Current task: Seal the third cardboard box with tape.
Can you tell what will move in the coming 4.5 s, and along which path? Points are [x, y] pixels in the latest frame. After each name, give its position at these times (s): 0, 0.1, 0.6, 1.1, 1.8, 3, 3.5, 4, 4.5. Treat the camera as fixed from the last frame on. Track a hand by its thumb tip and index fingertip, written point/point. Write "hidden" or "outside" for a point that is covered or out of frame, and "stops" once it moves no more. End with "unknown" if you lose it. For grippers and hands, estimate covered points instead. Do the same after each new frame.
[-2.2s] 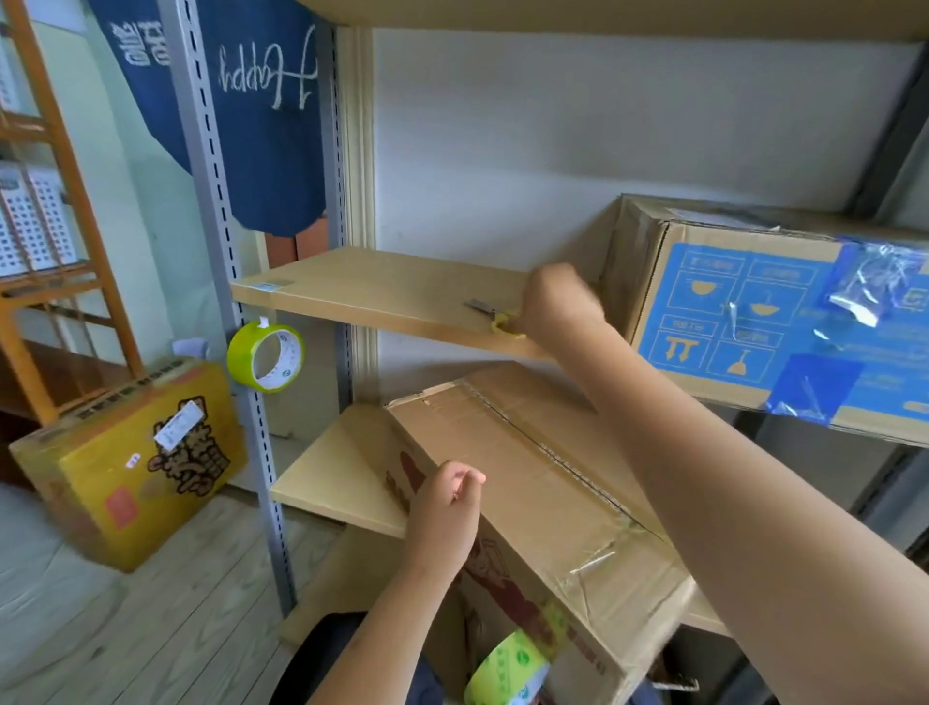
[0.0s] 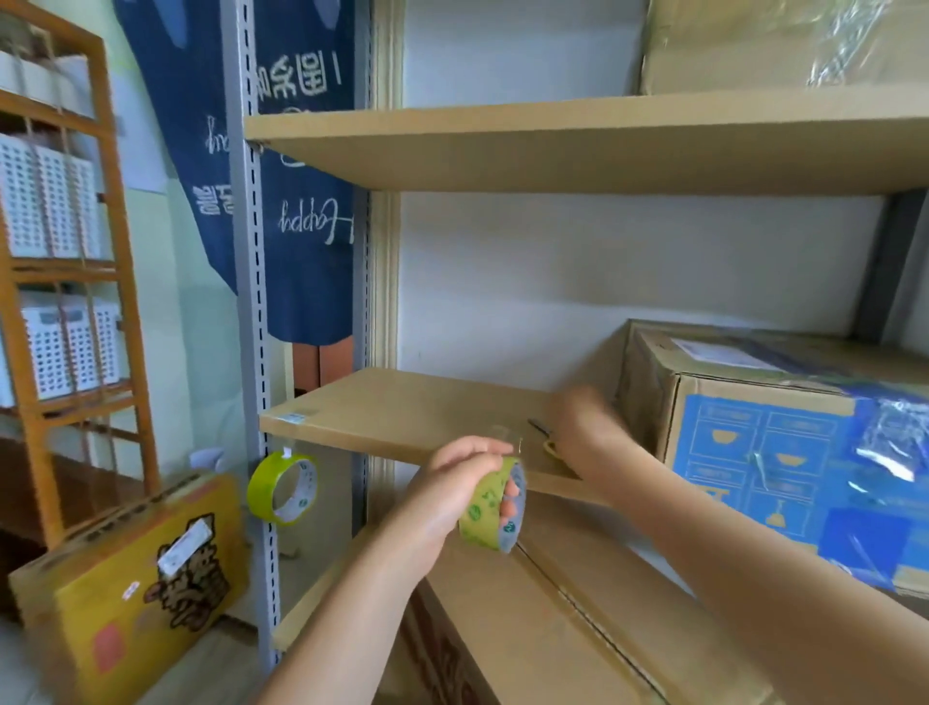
brown cardboard box with red print: [573, 618] [573, 618] [573, 618] [573, 618] [587, 695] outside [577, 684] [575, 689] [588, 691]
green patterned tape roll: [493, 503] [487, 506] [458, 540] [480, 509] stops
left hand: [494, 464]/[510, 458] [493, 467]/[506, 456] [482, 478]/[471, 499] [474, 483]/[432, 500] outside [498, 649]/[465, 655] [555, 652]/[518, 605] [555, 667]/[553, 622] [465, 657]/[437, 604]
right hand: [563, 410]/[562, 422] [509, 401]/[536, 428] [485, 447]/[476, 448] [504, 444]/[500, 417] [720, 647]/[760, 654] outside outside outside/[657, 679] outside/[662, 703]

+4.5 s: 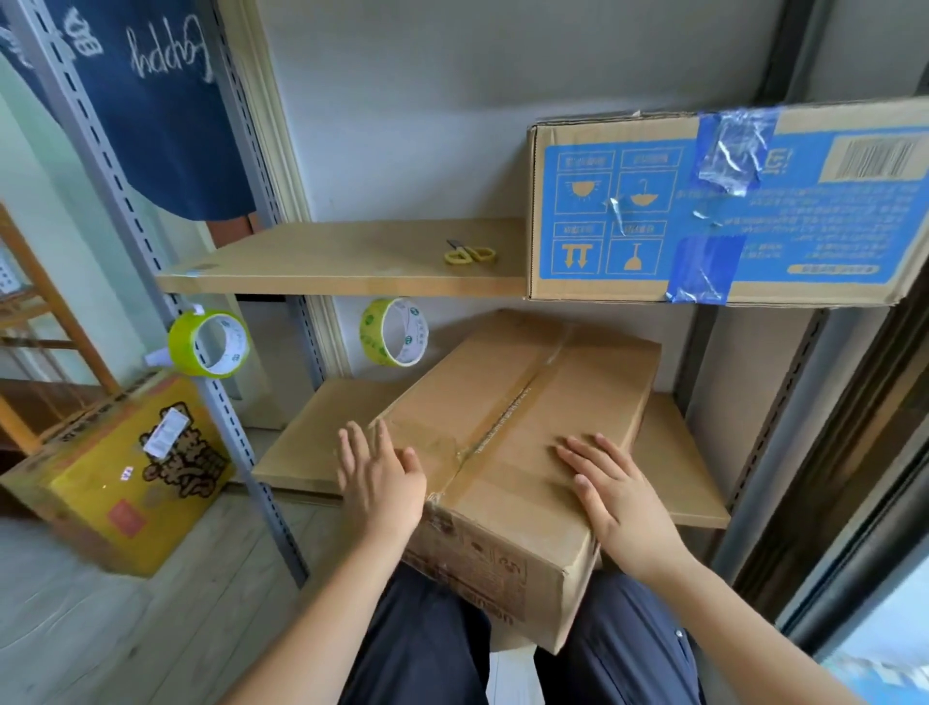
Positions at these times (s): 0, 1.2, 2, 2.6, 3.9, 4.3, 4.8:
brown cardboard box with red print: [508, 451] [543, 411] stops
green patterned tape roll: [393, 331] [392, 343] [407, 445] [434, 471] [427, 502] [442, 559] [429, 557]
left hand: [403, 445]/[375, 413] [386, 295]/[392, 302] [392, 397]/[404, 405] [416, 420]/[425, 454] [421, 462]/[436, 475] [428, 519]/[445, 538] [432, 546]/[450, 566]
right hand: [575, 474]/[559, 442] [454, 319]/[444, 332] [384, 347]/[367, 360] [412, 359]/[403, 372] [391, 410]/[391, 385] [402, 446]/[398, 394] [403, 456]/[397, 396]

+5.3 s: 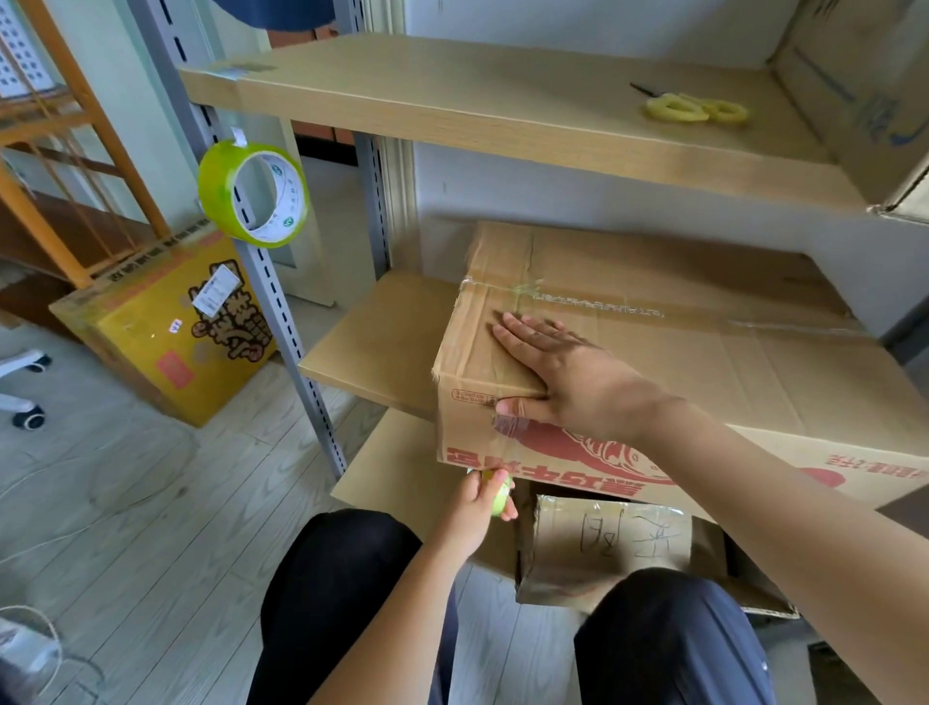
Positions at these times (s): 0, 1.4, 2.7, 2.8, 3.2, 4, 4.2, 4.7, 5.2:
brown cardboard box with red print: [668, 371] [780, 438] [725, 394] [725, 394] [727, 398] [703, 402] [720, 412] [700, 381] [702, 376]
green patterned tape roll: [496, 491] [508, 541] [507, 487] [504, 489] [500, 484] [492, 569] [509, 482] [514, 530] [515, 497]
left hand: [505, 469]/[511, 489] [524, 502]/[532, 531] [515, 462]/[520, 469] [510, 472]/[517, 464] [507, 454]/[512, 462] [484, 504]/[499, 523] [497, 403]/[498, 447] [520, 505]/[528, 534] [517, 469]/[531, 493]
right hand: [497, 405]/[494, 319] [518, 313]/[538, 186] [521, 249]/[526, 151] [522, 250]/[523, 153] [516, 266]/[517, 176] [508, 336]/[504, 283] [512, 412]/[497, 346] [552, 411]/[527, 343] [553, 384]/[523, 331]

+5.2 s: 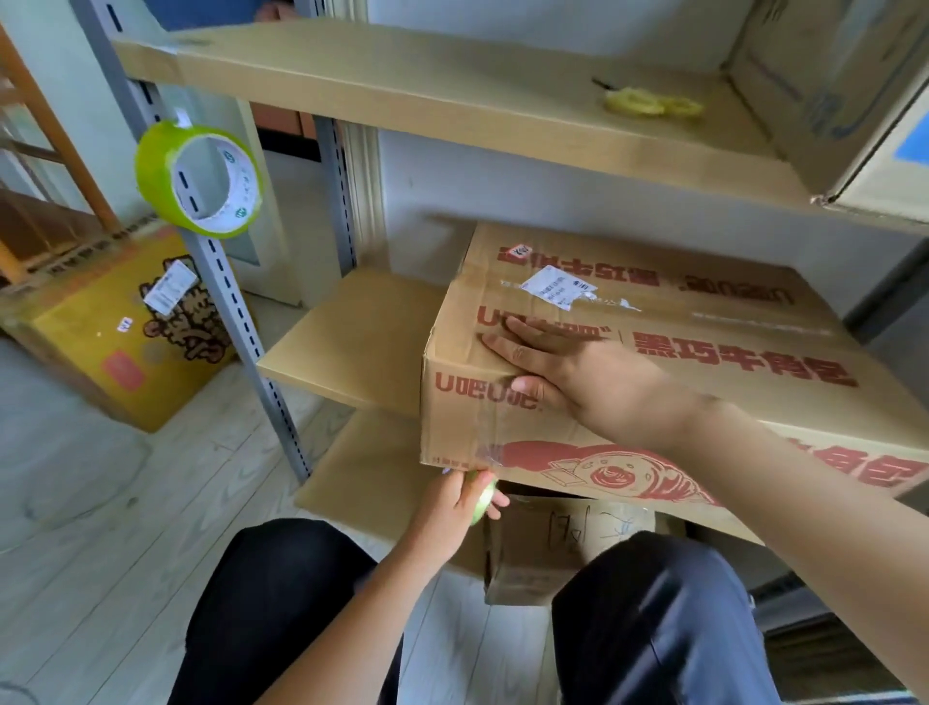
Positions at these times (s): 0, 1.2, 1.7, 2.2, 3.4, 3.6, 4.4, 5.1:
brown cardboard box with red print: [660, 371] [640, 377] [625, 365] [617, 343] [612, 348] [617, 349] [605, 336] [612, 366]
green patterned tape roll: [480, 496] [420, 421] [431, 429] [428, 417] [437, 453] [426, 468] [422, 465] [405, 503]
left hand: [482, 468]/[497, 492] [433, 362]/[457, 410] [441, 347]/[453, 417] [447, 334]/[444, 397] [446, 417]/[456, 454] [436, 452]/[456, 482] [432, 424]/[427, 446] [429, 471]/[410, 464]
right hand: [515, 379]/[485, 326] [475, 238]/[448, 176] [414, 234]/[451, 166] [396, 294]/[456, 189] [426, 252]/[460, 147] [424, 255]/[470, 167] [414, 219]/[455, 162] [415, 232]/[452, 158]

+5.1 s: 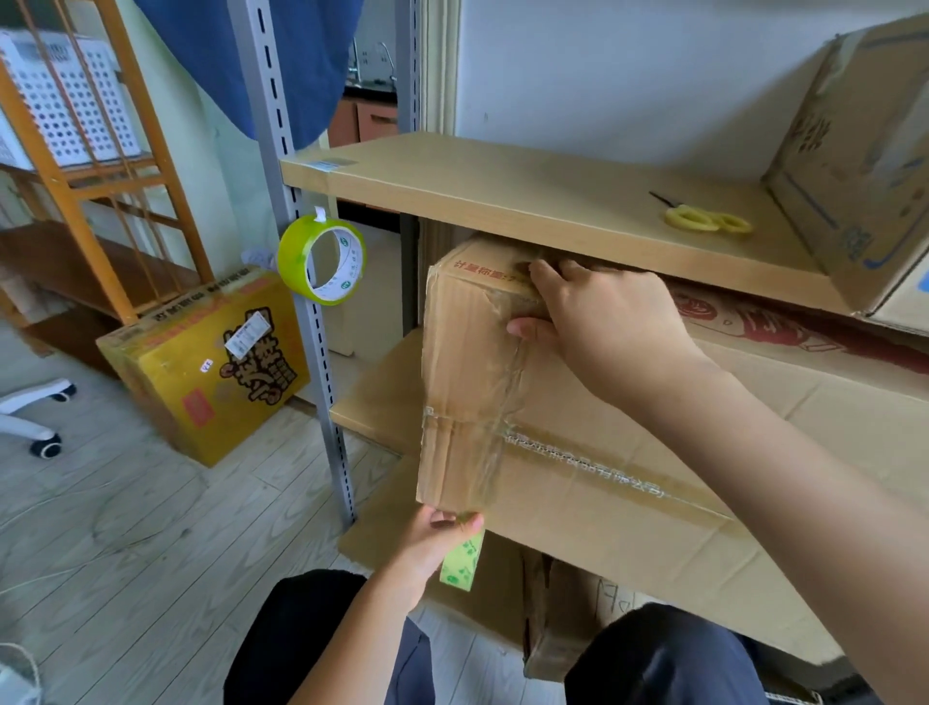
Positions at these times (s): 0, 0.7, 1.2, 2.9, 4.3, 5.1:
brown cardboard box with red print: [668, 436] [710, 477] [744, 460] stops
green patterned tape roll: [463, 554] [500, 521] [536, 453] [524, 508] [521, 258] [511, 294]
yellow-handled scissors: [700, 217] [700, 217] hidden [579, 460] [681, 197] [681, 197]
left hand: [488, 524]/[467, 516] [521, 457]/[524, 481] [536, 397]/[529, 422] [539, 451]/[542, 470] [551, 220]/[564, 217] [537, 236]/[531, 254]
right hand: [508, 314]/[539, 256] [491, 421]/[488, 371] [722, 177]/[716, 171] [564, 462]/[602, 490] [533, 170]/[545, 169] [519, 189]/[557, 146]

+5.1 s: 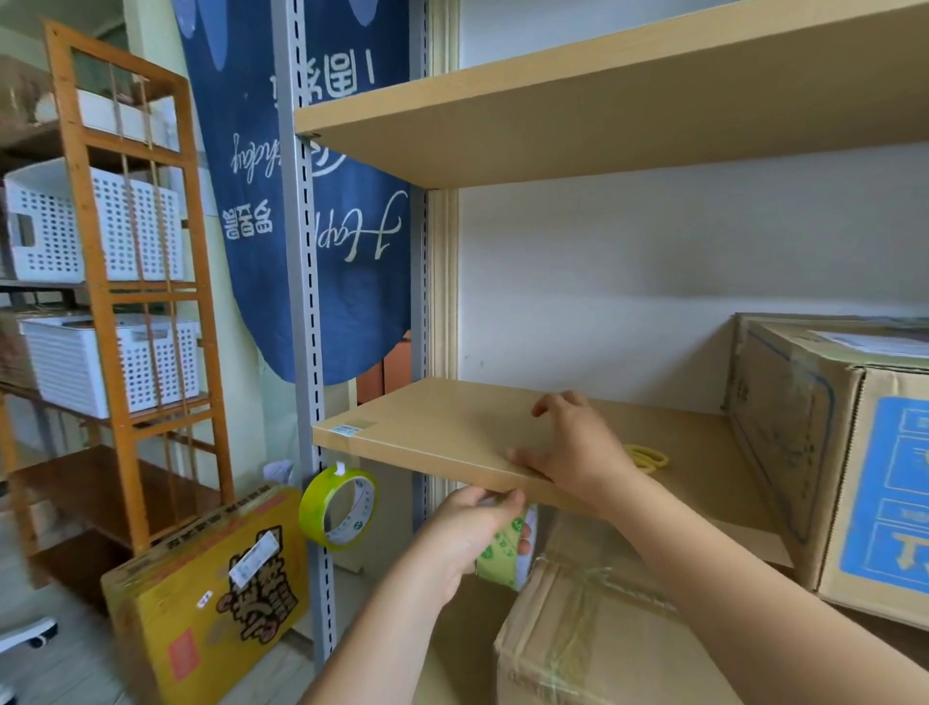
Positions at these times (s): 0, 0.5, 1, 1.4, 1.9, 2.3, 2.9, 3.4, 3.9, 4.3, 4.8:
brown cardboard box with red print: [639, 640] [639, 640] [639, 640] [639, 640] outside outside outside hidden hidden outside outside
left hand: [525, 488]/[522, 501] [517, 692]/[503, 641] [581, 682]/[587, 640] [574, 702]/[586, 642] outside/[640, 641] [609, 657]/[572, 587] outside/[541, 701] outside outside/[549, 643] outside [571, 696]/[531, 624]
right hand: [505, 448]/[534, 408] [611, 660]/[609, 641] outside/[596, 631] outside/[596, 634] outside/[788, 683] outside outside outside outside outside outside

